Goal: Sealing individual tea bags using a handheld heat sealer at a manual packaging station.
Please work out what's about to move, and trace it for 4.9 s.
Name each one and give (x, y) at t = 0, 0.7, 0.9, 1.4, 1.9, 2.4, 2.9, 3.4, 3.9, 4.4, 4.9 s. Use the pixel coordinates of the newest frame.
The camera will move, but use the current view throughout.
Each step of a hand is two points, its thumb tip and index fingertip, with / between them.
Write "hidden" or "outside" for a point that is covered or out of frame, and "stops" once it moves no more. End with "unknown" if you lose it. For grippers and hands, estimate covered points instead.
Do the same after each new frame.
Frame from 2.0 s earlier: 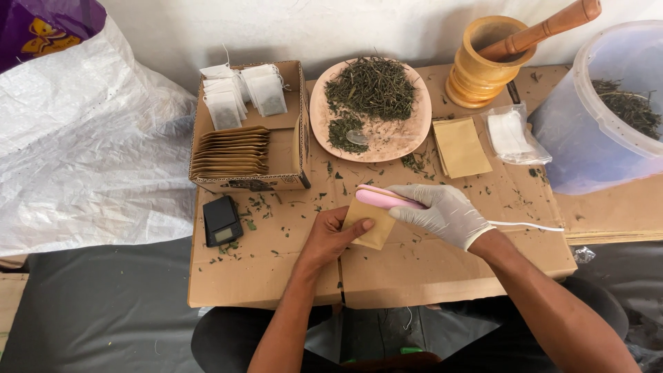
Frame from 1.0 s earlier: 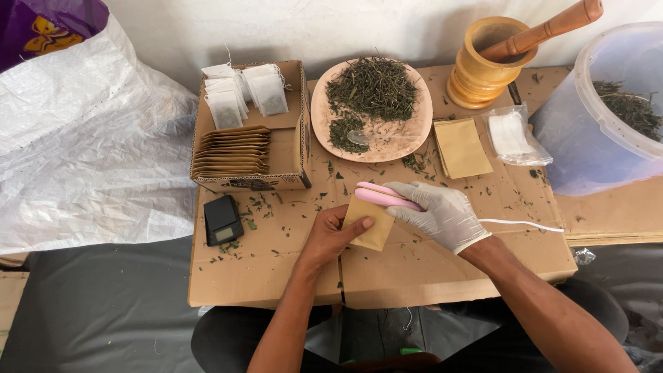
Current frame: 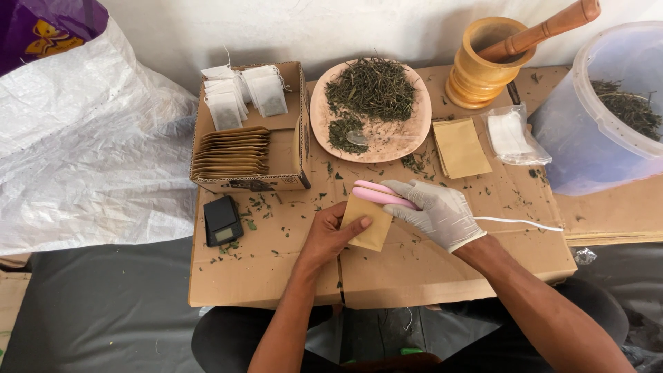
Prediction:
pink handheld heat sealer: (392, 196) (391, 170) (393, 170) (394, 172) (398, 178) (414, 194) (412, 204) (413, 203) (413, 200) (415, 197) (416, 195)
brown paper sachet: (367, 223) (368, 189) (369, 190) (368, 194) (362, 188) (290, 158) (270, 125) (287, 117) (295, 120) hidden hidden
left hand: (373, 217)/(373, 211) (355, 170)/(365, 187) (358, 170)/(367, 177) (356, 175)/(366, 175) (348, 176)/(356, 172) (276, 148)/(278, 135) (258, 111)/(253, 96) (282, 119)/(276, 106) (291, 124)/(288, 112) (292, 129)/(289, 117) (284, 127)/(283, 116)
right hand: (385, 210)/(387, 182) (385, 182)/(387, 155) (389, 180)/(391, 155) (388, 182)/(390, 154) (389, 188)/(393, 151) (405, 203)/(404, 170) (398, 217)/(397, 183) (398, 214)/(399, 178) (399, 213)/(399, 178) (400, 209)/(401, 173) (387, 215)/(385, 183)

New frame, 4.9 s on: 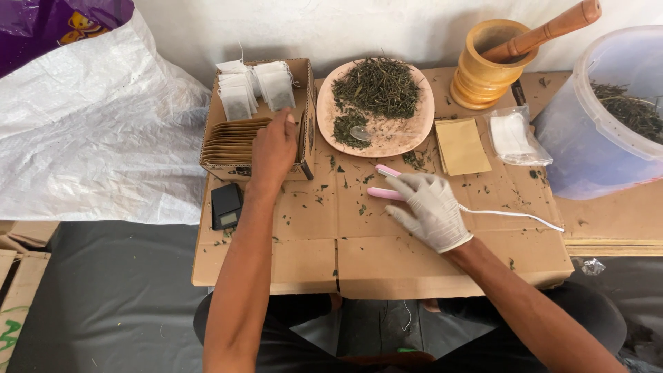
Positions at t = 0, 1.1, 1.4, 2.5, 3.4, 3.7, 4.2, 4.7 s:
white tea bag: hidden hidden hidden (242, 95) (333, 146) (371, 162) (375, 169) (388, 194)
left hand: (288, 119)/(288, 109) (235, 102)/(241, 93) (233, 98)/(242, 98) (242, 91)/(237, 86) (322, 153)/(311, 135) (360, 170)/(356, 148) (382, 179)/(370, 148) (385, 181)/(385, 173)
right hand: (384, 207)/(383, 176) (349, 221)/(343, 216) (348, 218)/(343, 214) (349, 217)/(345, 213) (373, 188)/(369, 180) (357, 179)/(370, 157) (380, 164)/(381, 162) (389, 180)/(389, 174)

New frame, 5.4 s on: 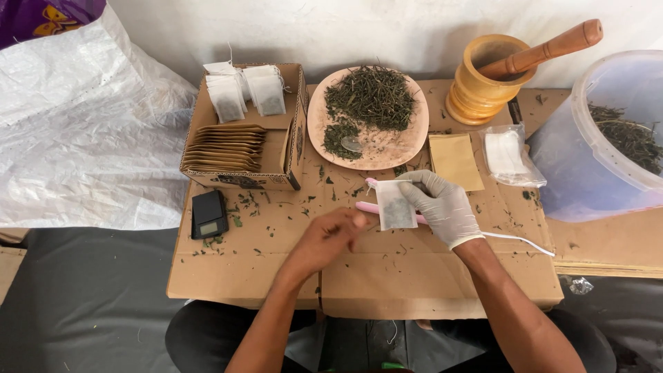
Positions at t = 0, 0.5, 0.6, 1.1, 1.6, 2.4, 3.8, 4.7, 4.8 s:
pink handheld heat sealer: (418, 217) (418, 217) (418, 217) (418, 217) (384, 209) (415, 213) (406, 214) (399, 217) (399, 217)
white tea bag: (396, 204) (385, 207) (384, 207) (339, 199) (343, 200) (372, 217) (387, 232) stops
left hand: (366, 218)/(371, 232) (383, 212)/(369, 170) (380, 210)/(364, 167) (335, 201)/(320, 157) (338, 201)/(332, 163) (367, 219)/(363, 182) (382, 231)/(383, 192) (379, 236)/(379, 207) (379, 236)/(379, 208)
right hand: (402, 180)/(402, 176) (386, 191)/(385, 184) (386, 193)/(384, 185) (400, 205)/(413, 180) (389, 222)/(401, 185) (402, 233)/(408, 199) (392, 236)/(395, 209) stops

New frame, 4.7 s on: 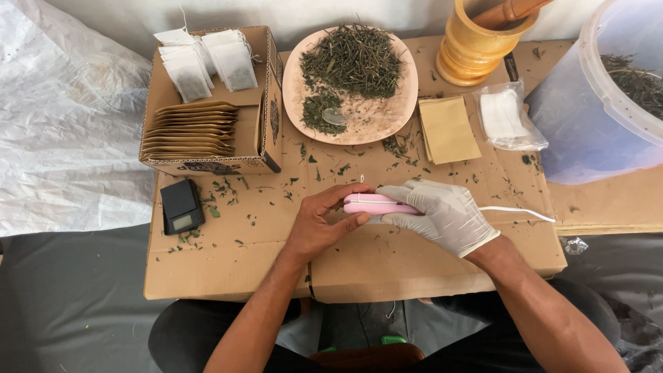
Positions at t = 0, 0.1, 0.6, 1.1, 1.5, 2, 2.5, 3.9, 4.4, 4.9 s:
pink handheld heat sealer: (385, 204) (385, 204) (383, 203) (380, 202) (382, 193) (382, 189) (378, 192) stops
white tea bag: (373, 218) (373, 218) (370, 216) (368, 214) (365, 207) (361, 203) (361, 207) stops
left hand: (368, 219)/(367, 186) (368, 219)/(367, 187) (366, 216)/(365, 189) (362, 218)/(362, 189) (359, 210)/(344, 160) (362, 208)/(364, 188) (359, 206)/(362, 199) (365, 213)/(367, 203) stops
right hand: (388, 217)/(384, 192) (387, 216)/(383, 192) (382, 211)/(377, 187) (379, 212)/(374, 189) (382, 202)/(381, 181) (383, 202)/(384, 178) (380, 204)/(380, 180) (377, 206)/(375, 186) stops

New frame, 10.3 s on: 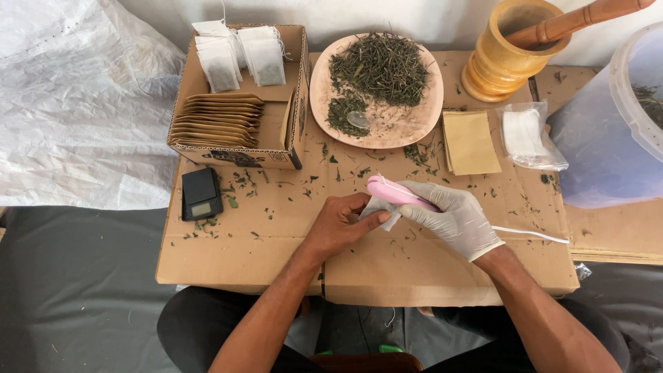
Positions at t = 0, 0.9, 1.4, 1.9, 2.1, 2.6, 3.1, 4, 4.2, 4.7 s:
pink handheld heat sealer: (401, 194) (400, 194) (399, 193) (404, 189) (418, 178) (411, 186) (405, 188) (417, 197) stops
white tea bag: (380, 210) (379, 210) (379, 208) (376, 202) (354, 179) (340, 171) (342, 172) stops
left hand: (386, 214)/(385, 213) (384, 213)/(386, 206) (384, 211)/(386, 209) (375, 210)/(375, 206) (361, 186)/(359, 185) (345, 176)/(344, 177) (348, 177)/(346, 175) stops
right hand: (393, 210)/(399, 184) (396, 209)/(402, 183) (395, 208)/(401, 181) (400, 207)/(405, 176) (410, 194)/(417, 162) (403, 201)/(409, 168) (397, 205)/(405, 168) (471, 181)/(468, 155) (473, 176)/(475, 164) (474, 173)/(473, 167)

